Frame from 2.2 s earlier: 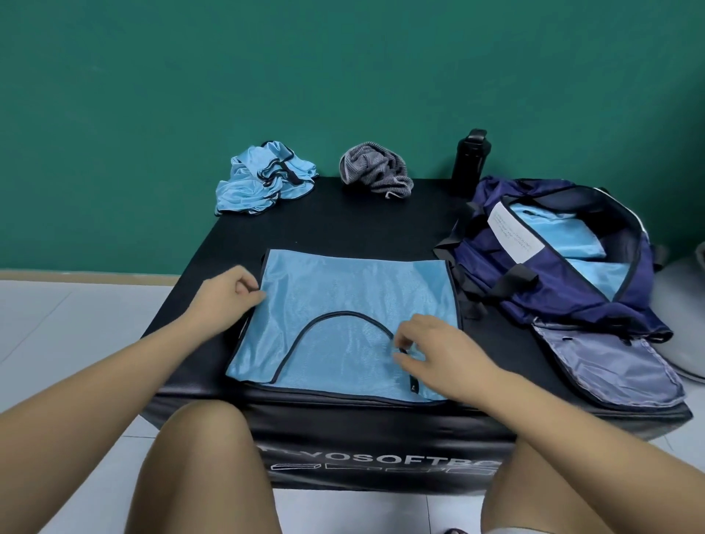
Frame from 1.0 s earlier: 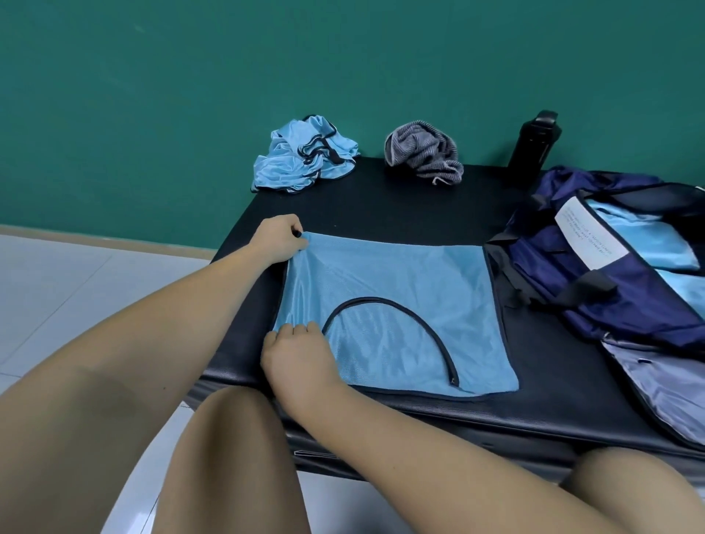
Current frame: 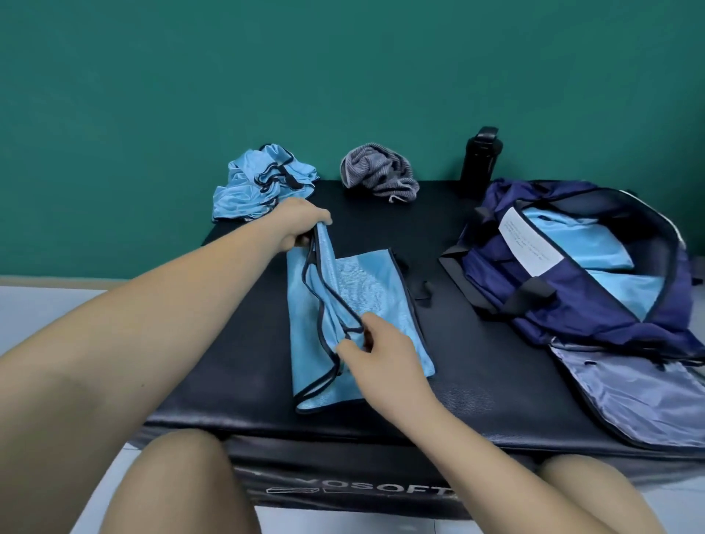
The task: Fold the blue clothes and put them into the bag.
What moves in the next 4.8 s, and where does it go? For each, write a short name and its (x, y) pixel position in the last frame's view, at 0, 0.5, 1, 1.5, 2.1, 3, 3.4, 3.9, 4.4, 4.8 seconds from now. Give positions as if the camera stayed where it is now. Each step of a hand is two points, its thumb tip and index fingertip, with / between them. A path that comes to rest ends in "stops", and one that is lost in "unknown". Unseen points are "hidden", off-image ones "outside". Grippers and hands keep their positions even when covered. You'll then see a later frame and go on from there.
light blue sports bib with black trim: (347, 319) (366, 324) (379, 325) (368, 326) (361, 336) (357, 324) (358, 324) (360, 315) stops
left hand: (329, 225)/(319, 220) (388, 240)/(374, 238) (380, 222)/(368, 220) (333, 274)/(321, 259) (346, 294)/(345, 273) (352, 394)/(355, 368) (339, 409)/(336, 397) (340, 377)/(335, 373) (320, 357)/(321, 353) (327, 356)/(335, 341)
right hand: (345, 343)/(370, 350) (413, 355)/(425, 363) (446, 358)/(458, 347) (411, 343)/(441, 341) (394, 339)/(409, 311) (367, 359)/(367, 328) (353, 411)/(354, 367) (368, 383)/(365, 368) (397, 364)/(390, 351) (404, 344)/(404, 333)

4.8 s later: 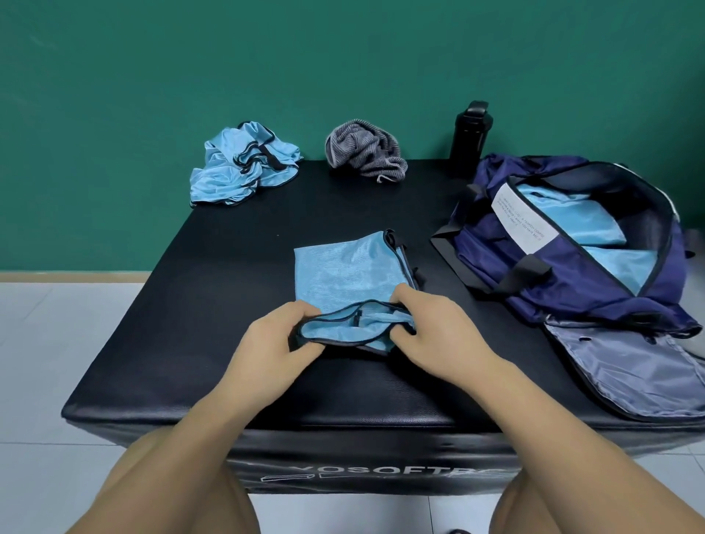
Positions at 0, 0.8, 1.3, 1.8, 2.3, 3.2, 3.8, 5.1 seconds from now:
light blue sports bib with black trim: (352, 295) (349, 333) (346, 329) (344, 325) (347, 327) (348, 329) (355, 335) (350, 321)
left hand: (319, 343)/(328, 327) (301, 293)/(303, 312) (290, 309)/(279, 315) (319, 344)/(321, 345) (321, 343)/(321, 342) (305, 310)/(320, 297) (322, 372)/(309, 365) (351, 384)/(342, 358)
right hand: (399, 328)/(399, 316) (386, 298)/(389, 286) (378, 299)/(391, 271) (340, 365)/(362, 341) (389, 305)/(390, 303) (392, 367)/(397, 368) (404, 304)/(406, 300) (377, 354)/(382, 353)

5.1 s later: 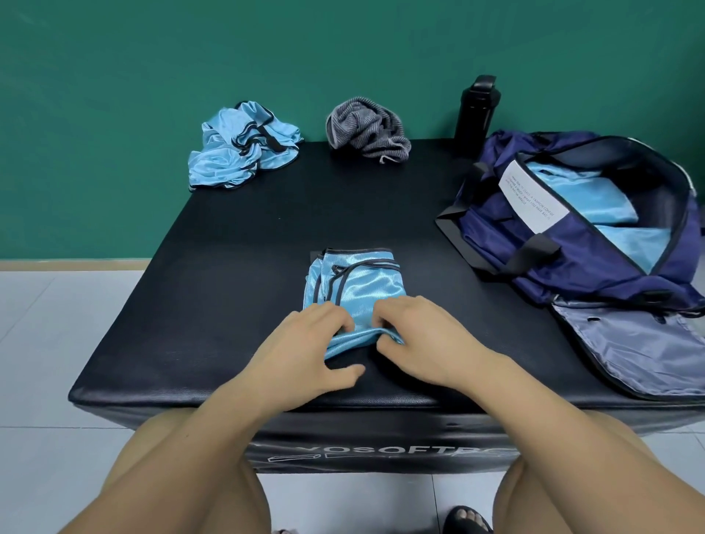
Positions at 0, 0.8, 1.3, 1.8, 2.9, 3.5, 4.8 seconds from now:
light blue sports bib with black trim: (355, 303) (352, 311) (355, 320) (352, 319) (467, 264) (638, 178) (605, 242)
left hand: (357, 365)/(347, 340) (323, 290)/(294, 312) (322, 287)/(307, 305) (326, 285)/(303, 309) (503, 211)/(495, 217) (566, 156)/(566, 149) (606, 226)/(580, 228)
right hand: (382, 336)/(387, 335) (384, 289)/(391, 304) (395, 285)/(410, 298) (397, 290)/(398, 287) (505, 255)/(482, 229) (664, 163)/(660, 147) (577, 236)/(577, 215)

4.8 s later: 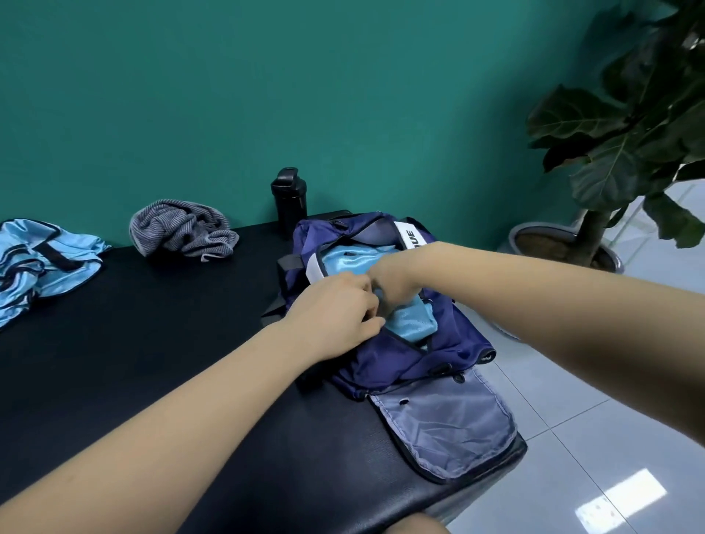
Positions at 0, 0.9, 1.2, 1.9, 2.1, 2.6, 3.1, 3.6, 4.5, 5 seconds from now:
light blue sports bib with black trim: (405, 314) (408, 299) (400, 304) (394, 270) stops
light blue sports bib with black trim: (46, 259) (46, 259) (46, 259) (46, 259) (46, 259) (46, 259) (43, 259) (18, 243) (75, 332) (84, 366)
left hand: (383, 316)/(367, 319) (388, 315)/(390, 288) (399, 307)/(385, 304) (120, 379)/(123, 369) (62, 364)/(67, 353) (36, 314)/(23, 289) (29, 285)/(16, 270) outside (128, 427)/(155, 394) (138, 469)/(96, 442)
right hand: (373, 322)/(372, 299) (454, 284)/(443, 291) (422, 290)/(401, 288) (194, 374)/(192, 357) (183, 395)/(192, 360) (185, 391)/(198, 363) (188, 393)/(200, 366) (183, 391)/(198, 363) (160, 409)/(126, 391) (107, 423)/(109, 419)

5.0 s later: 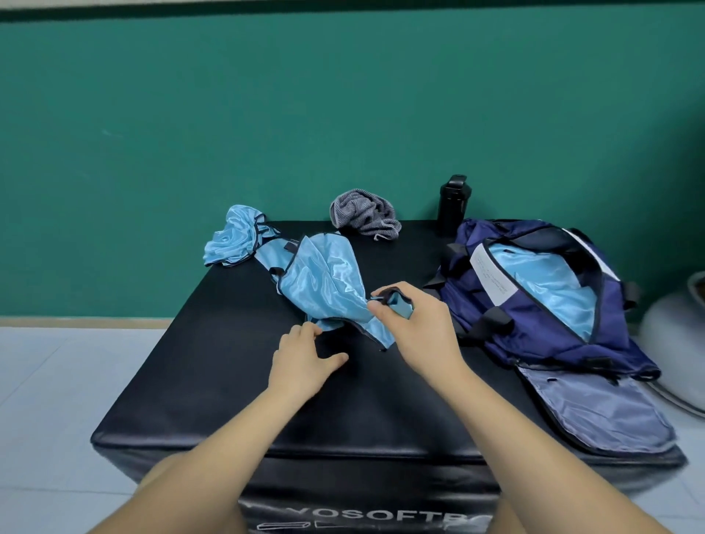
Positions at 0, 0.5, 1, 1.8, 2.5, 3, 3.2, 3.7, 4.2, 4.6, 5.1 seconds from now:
light blue sports bib with black trim: (328, 281) (349, 310) (354, 312) (334, 332) (269, 526) (338, 486) (343, 409) (350, 367) (353, 379) stops
left hand: (348, 355)/(322, 332) (311, 371)/(295, 370) (333, 377)/(323, 360) (145, 261)/(141, 270) unknown
right hand: (373, 302)/(375, 300) (429, 283)/(431, 281) (463, 285)/(458, 282) (526, 142)/(533, 147) unknown

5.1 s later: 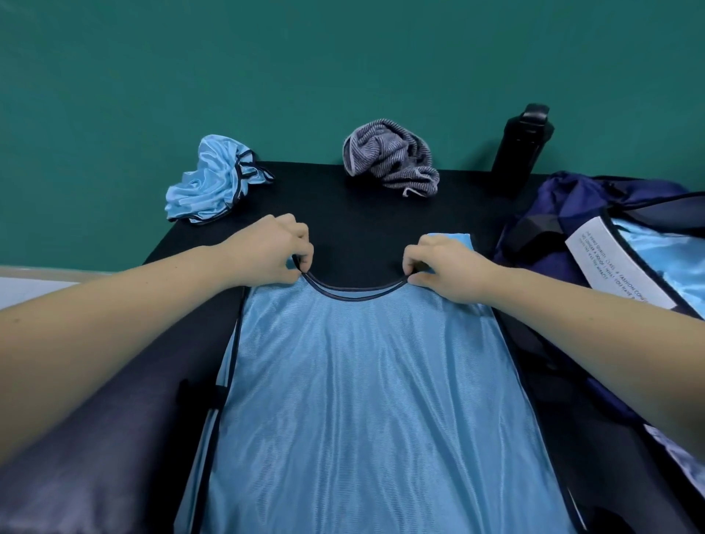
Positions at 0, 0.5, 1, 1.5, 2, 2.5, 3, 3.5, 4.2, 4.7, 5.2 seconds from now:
light blue sports bib with black trim: (369, 394) (370, 390) (370, 383) (372, 381) (372, 381) (372, 381) (372, 381) (372, 381) (371, 348) (370, 345) (370, 380)
left hand: (297, 274)/(303, 273) (303, 267)/(303, 266) (303, 258)/(305, 253) (311, 267)/(293, 242) (274, 238)/(275, 220) (304, 324)/(297, 296) (259, 282)/(264, 253) (255, 252)/(255, 251) (279, 217)/(276, 216) (285, 193)/(280, 178) (272, 343)/(260, 329)
right hand: (411, 280)/(413, 276) (418, 266)/(421, 268) (434, 265)/(429, 260) (428, 268)/(441, 249) (425, 250)/(444, 231) (404, 312)/(418, 276) (397, 290)/(415, 259) (444, 241)/(446, 235) (451, 207)/(448, 209) (445, 196)/(447, 174) (475, 336)/(470, 313)

